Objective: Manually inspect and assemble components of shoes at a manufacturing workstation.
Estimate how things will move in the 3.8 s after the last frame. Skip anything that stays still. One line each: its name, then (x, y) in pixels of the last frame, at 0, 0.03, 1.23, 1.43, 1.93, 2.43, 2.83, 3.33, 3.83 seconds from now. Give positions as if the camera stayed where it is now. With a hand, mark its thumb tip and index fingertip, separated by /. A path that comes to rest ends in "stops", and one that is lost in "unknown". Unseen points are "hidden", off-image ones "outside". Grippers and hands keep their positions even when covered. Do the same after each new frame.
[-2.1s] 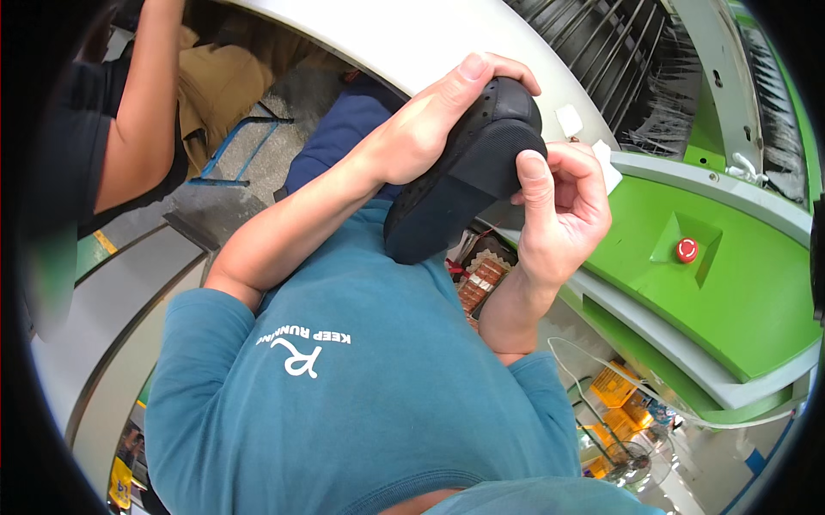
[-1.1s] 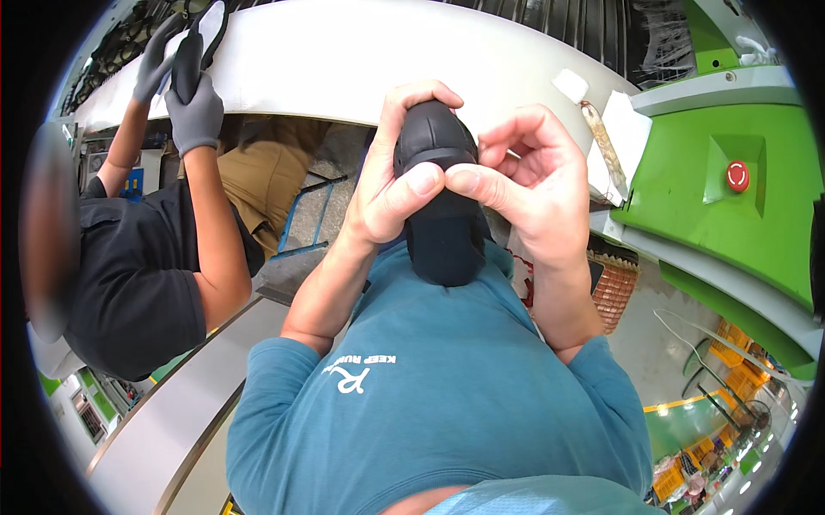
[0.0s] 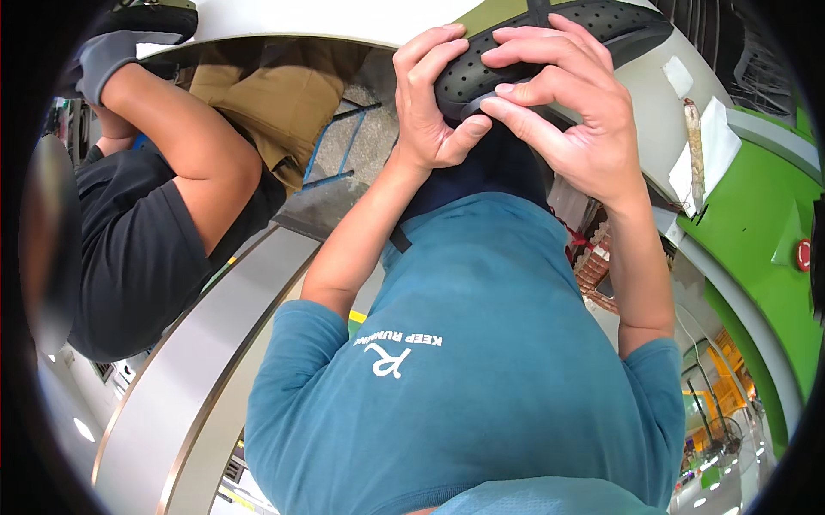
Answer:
black perforated shoe with sole on green last: (548, 54) (549, 54) (528, 47) (526, 46) (529, 36) (549, 34) (560, 31) (568, 31) (570, 37)
left hand: (498, 119)/(456, 40) (499, 120)/(459, 43) (527, 83)/(507, 55) (522, 80)/(509, 55) (538, 69)/(522, 52) (531, 68)/(516, 54) (523, 64)/(510, 51) (507, 63)/(491, 48) (629, 29)/outside
right hand: (499, 106)/(513, 100) (499, 107)/(514, 101) (580, 73)/(594, 43) (564, 77)/(583, 45) (565, 62)/(587, 33) (589, 50)/(605, 24) (626, 32)/(621, 4) outside outside

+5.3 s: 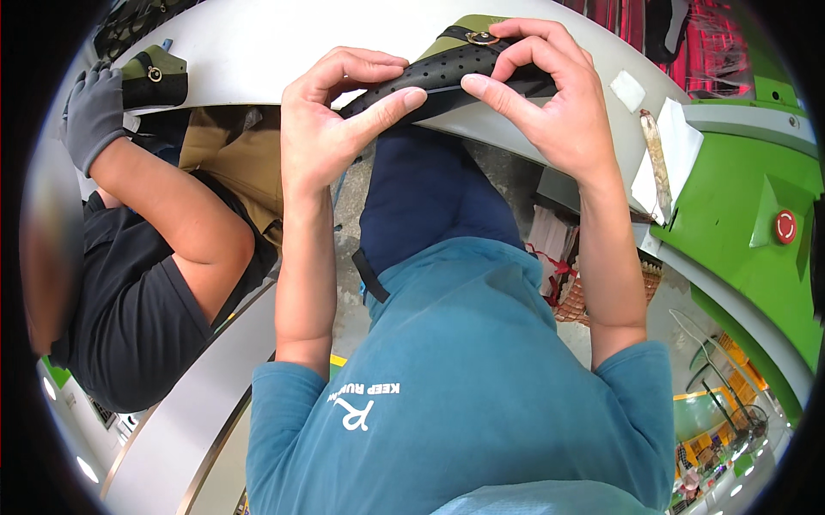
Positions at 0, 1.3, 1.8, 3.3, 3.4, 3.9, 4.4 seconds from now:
black perforated shoe with sole on green last: (445, 77) (492, 64) (494, 63) (467, 52) (463, 43) (462, 49) (496, 100)
left hand: (415, 98)/(396, 74) (468, 85)/(416, 67) (467, 87)/(421, 65) (399, 4)/(384, 38) outside/(380, 37) (249, 54)/(327, 27) (286, 155)/(368, 153)
right hand: (475, 86)/(504, 76) (525, 84)/(546, 41) (557, 90)/(571, 46) (538, 17)/outside outside outside (705, 94)/(635, 49)

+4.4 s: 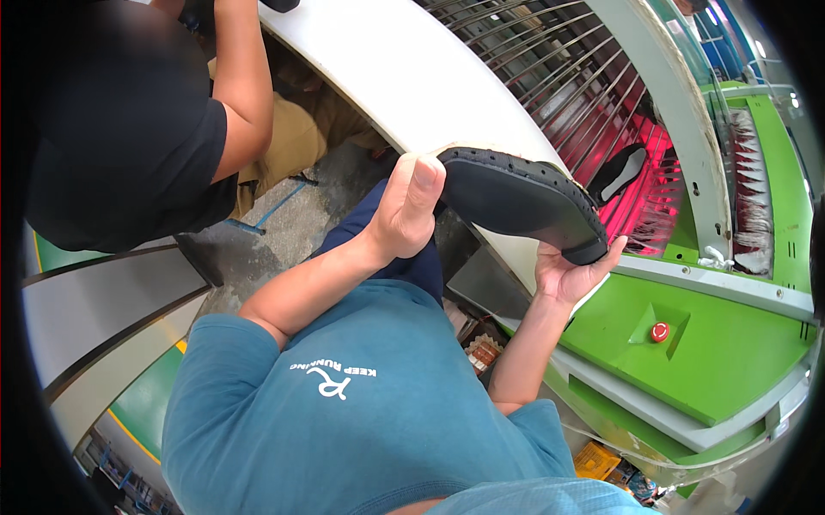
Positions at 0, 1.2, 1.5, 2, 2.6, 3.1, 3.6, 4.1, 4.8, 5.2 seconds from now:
black perforated shoe with sole on green last: (516, 200) hidden outside hidden hidden hidden hidden hidden hidden hidden
black perforated shoe upper on green last: (616, 174) (616, 174) (616, 174) (616, 174) (616, 174) (616, 174) (612, 146) (526, 150) (532, 98) (532, 98)
black rubber outsole: hidden (729, 119) (729, 119) (722, 132) (559, 76) (615, 147) (608, 128) (556, 151) (532, 200) (515, 195)
left hand: (405, 147)/(429, 184) (451, 100)/(451, 85) (448, 97)/(448, 85) (449, 97)/(449, 86) (465, 116)/(466, 90) (467, 114)/(467, 91) (470, 116)/(468, 94) (483, 111)/(473, 89) (550, 123)/(607, 160) (541, 114)/(598, 190)

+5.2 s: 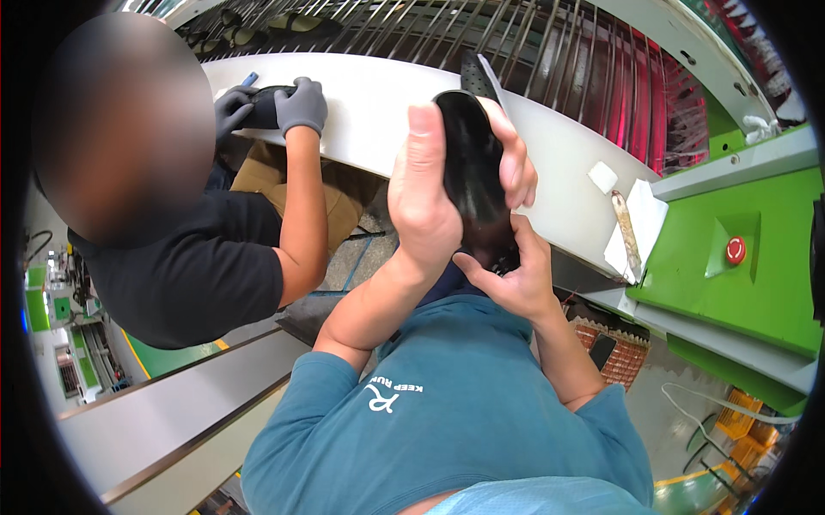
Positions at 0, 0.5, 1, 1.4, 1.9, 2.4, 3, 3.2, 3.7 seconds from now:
black perforated shoe upper on green last: (481, 77) (481, 77) (464, 120) (476, 113) (503, 158) (514, 167) (531, 154) (522, 149) (507, 108)
black rubber outsole: (477, 180) (518, 174) (583, 162) (581, 158) (635, 194) (703, 195) (698, 221) (645, 192) (528, 188)
left hand: (396, 113)/(515, 133) (469, 86)/(526, 100) (484, 69)/(464, 61) (470, 52)/(452, 22) (486, 118)/(487, 77) (526, 148)/(515, 102) (555, 142)/(555, 101) (549, 126)/(546, 83) (458, 77)/(548, 79)
right hand: (458, 261)/(489, 217) (481, 238)/(526, 188) (559, 199)/(577, 173) (546, 194)/(571, 169) (606, 200)/(574, 183) (655, 232)/(590, 214) (643, 241)/(596, 219) (610, 238)/(572, 205) (533, 223)/(522, 188)

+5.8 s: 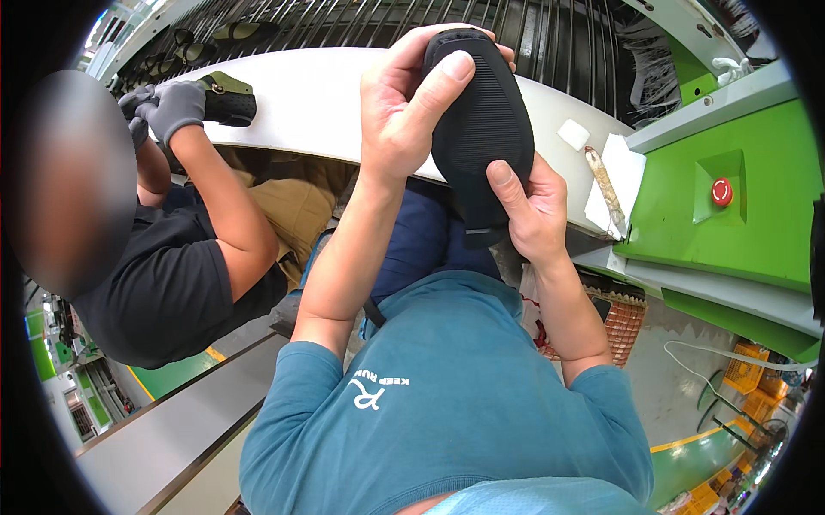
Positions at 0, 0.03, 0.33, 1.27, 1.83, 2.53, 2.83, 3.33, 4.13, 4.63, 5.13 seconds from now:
black perforated shoe upper on green last: (458, 90) (458, 90) (457, 90) (484, 135) (471, 126) (468, 112) (470, 115) (407, 110) (386, 132) (375, 132) (441, 130)
black rubber outsole: (481, 139) (481, 139) (481, 138) (502, 173) (500, 145) (500, 98) (498, 101) (418, 133) (396, 156) (400, 153) (474, 171)
left hand: (467, 58)/(487, 39) (466, 57)/(487, 39) (458, 61)/(487, 39) (480, 103)/(511, 78) (480, 54)/(504, 32) (432, 8)/(492, 18) (459, 34)/(486, 27) (351, 80)/(409, 68) (370, 118)/(378, 97) (360, 113)/(371, 99) (405, 135)/(396, 107)

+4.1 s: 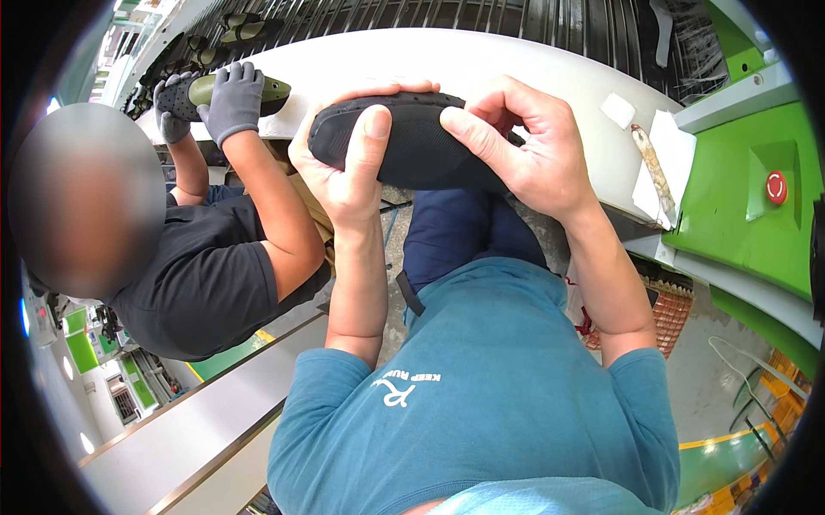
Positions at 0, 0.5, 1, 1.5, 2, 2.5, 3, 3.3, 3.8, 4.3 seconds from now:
black perforated shoe upper on green last: (406, 122) (398, 120) (472, 113) (469, 168) (469, 204) (464, 211) (455, 210) (461, 206) (469, 114) (481, 131)
black rubber outsole: (419, 148) (427, 141) (511, 156) (495, 218) (488, 241) (480, 246) (466, 265) (472, 265) (471, 108) (493, 159)
left hand: (384, 110)/(393, 85) (377, 103)/(389, 87) (436, 119)/(425, 88) (499, 158)/(483, 85) (432, 132)/(505, 107) (429, 151)/(490, 111) (463, 232)/(460, 145) (464, 230)/(466, 138) (389, 97)/(389, 72) (438, 182)/(387, 117)
right hand: (450, 124)/(470, 129) (481, 124)/(495, 118) (526, 108)/(540, 60) (514, 162)/(522, 144) (513, 182)/(524, 168) (501, 193)/(513, 179) (480, 228)/(513, 209) (472, 224)/(502, 175) (517, 102)/(533, 67) (553, 138)/(549, 101)

